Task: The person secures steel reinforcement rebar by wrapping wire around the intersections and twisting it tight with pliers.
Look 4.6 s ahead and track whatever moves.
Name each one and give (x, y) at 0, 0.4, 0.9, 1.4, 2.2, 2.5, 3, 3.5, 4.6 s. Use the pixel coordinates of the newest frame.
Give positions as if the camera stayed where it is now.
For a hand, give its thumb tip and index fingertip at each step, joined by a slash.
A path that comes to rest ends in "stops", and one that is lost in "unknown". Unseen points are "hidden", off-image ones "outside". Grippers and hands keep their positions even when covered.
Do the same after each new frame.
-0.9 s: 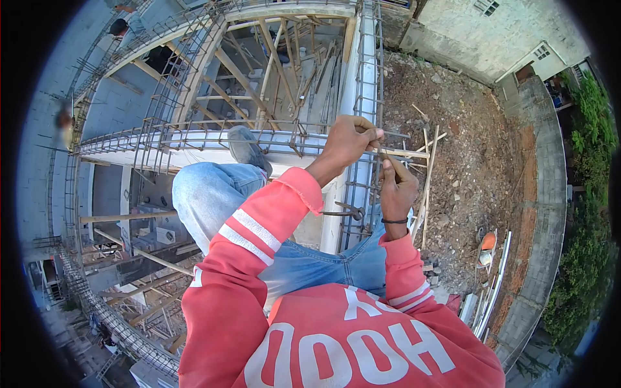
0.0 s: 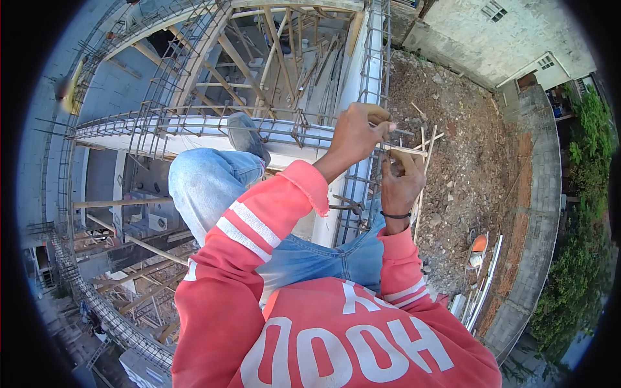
short piece of tie wire: (386, 145) (384, 148) (398, 136) (415, 143) (410, 152) (414, 147) (407, 152) (404, 158) hidden
left hand: (392, 126)/(385, 120) (394, 127)/(389, 123) (387, 116)/(388, 120) (405, 132)/(403, 134) (370, 143)/(374, 141) (373, 147)/(376, 146) (381, 139)/(380, 136) (364, 161)/(368, 161) (360, 208)/(361, 197)
right hand: (389, 156)/(393, 154) (378, 159)/(379, 159) (396, 151)/(404, 142) (420, 149)/(406, 160) (428, 168)/(409, 166) (398, 165)/(413, 145) (407, 168)/(395, 174) (397, 182)/(396, 179) (369, 301)/(368, 309)

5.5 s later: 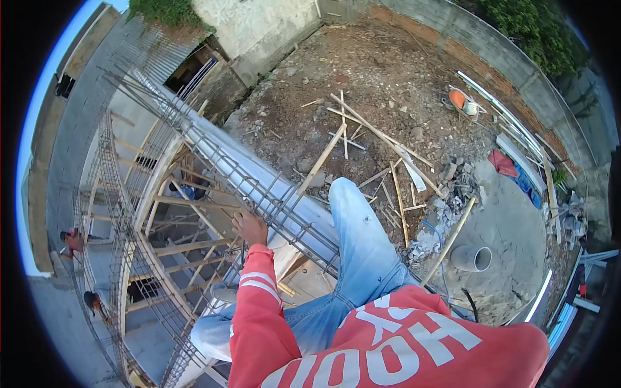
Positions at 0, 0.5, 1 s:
metal pliers: (243, 213) (253, 216) (255, 216)

